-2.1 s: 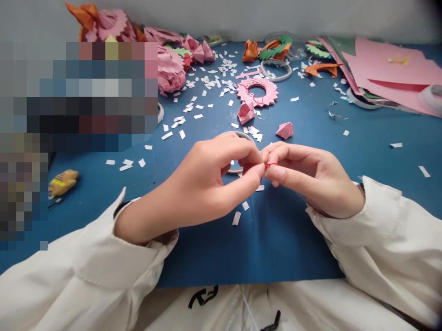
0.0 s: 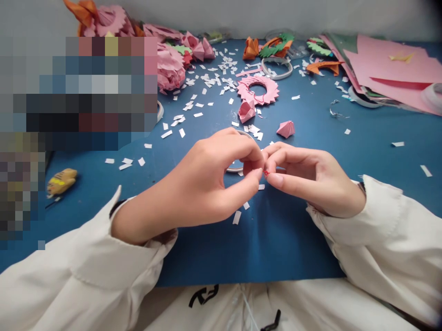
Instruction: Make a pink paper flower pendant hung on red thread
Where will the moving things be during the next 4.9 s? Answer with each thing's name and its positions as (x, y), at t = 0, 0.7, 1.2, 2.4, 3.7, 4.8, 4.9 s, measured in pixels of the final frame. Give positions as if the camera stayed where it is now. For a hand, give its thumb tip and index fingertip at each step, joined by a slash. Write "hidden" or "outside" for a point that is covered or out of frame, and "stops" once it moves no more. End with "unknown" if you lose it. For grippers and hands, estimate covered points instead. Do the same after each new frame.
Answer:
right hand: (265, 177)/(272, 181) (265, 176)/(270, 182) (276, 173)/(273, 173) (266, 182)/(265, 171) (266, 171)/(268, 171) stops

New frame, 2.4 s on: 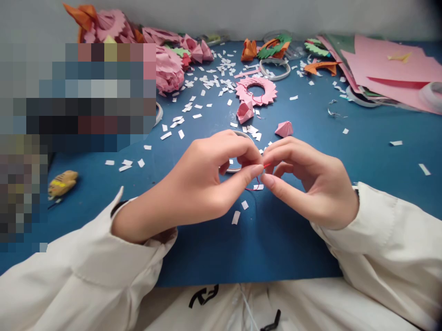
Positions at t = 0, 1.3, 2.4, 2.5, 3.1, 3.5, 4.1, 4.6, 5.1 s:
right hand: (264, 181)/(263, 171) (264, 171)/(266, 170) (264, 173)/(265, 172) (264, 172)/(265, 172) (263, 172)/(266, 174) (263, 171)/(262, 168) (261, 170)/(261, 168) (262, 175)/(266, 174) (259, 178)/(265, 176)

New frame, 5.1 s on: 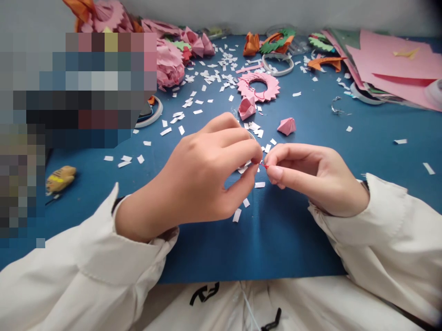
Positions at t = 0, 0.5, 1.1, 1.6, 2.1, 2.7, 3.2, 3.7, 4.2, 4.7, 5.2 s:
thin red thread: (264, 164) (268, 166) (266, 163) (266, 164) (266, 164) (267, 164) (268, 162) (267, 162) (267, 162) (270, 166) (265, 152)
left hand: (255, 166)/(259, 169) (262, 166)/(265, 172) (262, 163)/(265, 169) (264, 162)/(264, 170) (263, 164)/(263, 171) (262, 164)/(261, 170) (257, 165)/(260, 171) (258, 163)/(261, 173) (258, 166)/(264, 174) (274, 174)/(264, 180) (267, 157)/(276, 159)
right hand: (262, 175)/(268, 173) (266, 167)/(269, 171) (272, 173)/(268, 170) (277, 166)/(269, 172) (276, 165)/(271, 169) (278, 163)/(272, 170) (280, 162)/(276, 170) (276, 166)/(272, 166) (279, 162)/(274, 167) (277, 167)/(273, 170) (274, 169)/(269, 171)

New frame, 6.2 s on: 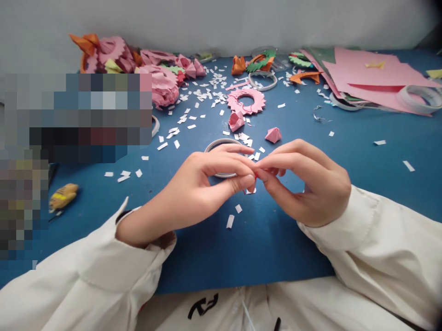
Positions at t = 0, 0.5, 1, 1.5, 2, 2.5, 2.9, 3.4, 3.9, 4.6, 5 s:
thin red thread: (254, 173) (248, 173) (252, 176) (252, 183) (253, 173) (250, 166) (250, 175) (259, 172) (256, 171) (257, 173) (257, 176)
left hand: (252, 179)/(252, 197) (252, 174)/(250, 193) (257, 181)/(253, 200) (256, 178)/(258, 191) (254, 165)/(252, 180) (238, 144)/(241, 157) (246, 172)/(251, 178) (248, 177)/(255, 174) (243, 174)/(248, 177) (247, 177)/(251, 179) (248, 180)/(257, 178)
right hand: (263, 172)/(258, 175) (261, 178)/(250, 177) (261, 180)/(254, 186) (255, 187)/(254, 190) (262, 182)/(260, 186) (261, 179)/(259, 183) (258, 179)/(259, 178) (256, 181)/(262, 177) (257, 176)/(262, 177) (255, 176)/(262, 179) (255, 177)/(262, 182)

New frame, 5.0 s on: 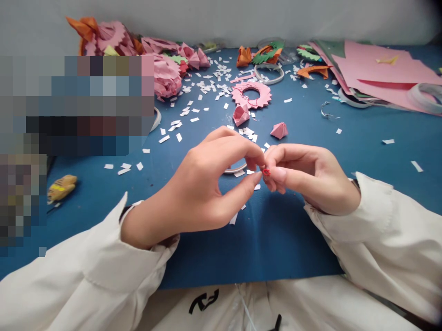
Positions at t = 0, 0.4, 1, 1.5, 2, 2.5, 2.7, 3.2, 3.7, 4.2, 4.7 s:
left hand: (256, 176)/(265, 173) (262, 180)/(268, 176) (261, 169)/(262, 176) (258, 170)/(260, 178) (256, 173)/(257, 182) (255, 173)/(258, 182) (256, 174)/(257, 184) (255, 173)/(257, 183) (252, 171)/(254, 183) (251, 172)/(253, 184) (260, 171)/(262, 179)
right hand: (264, 172)/(271, 178) (266, 165)/(268, 177) (271, 169)/(264, 164) (269, 166)/(257, 168) (268, 169)/(253, 164) (273, 170)/(250, 170) (270, 170)/(255, 173) (266, 169)/(261, 169) (270, 166)/(262, 167) (270, 165)/(262, 167) (268, 169)/(261, 172)

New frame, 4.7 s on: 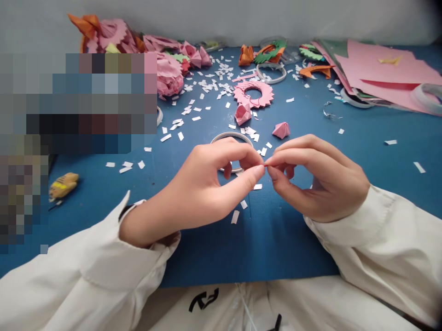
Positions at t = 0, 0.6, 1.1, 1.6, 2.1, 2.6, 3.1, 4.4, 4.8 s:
thin red thread: (264, 166) (263, 167) (263, 167) (265, 167) (263, 166) (265, 168) (263, 167) (254, 150) (266, 163)
left hand: (263, 171)/(265, 178) (259, 172)/(265, 178) (260, 173)/(265, 179) (256, 177)/(259, 188) (257, 171)/(259, 184) (264, 170)/(264, 186) (266, 175)/(264, 190) (260, 149)/(267, 152) (257, 170)/(260, 181)

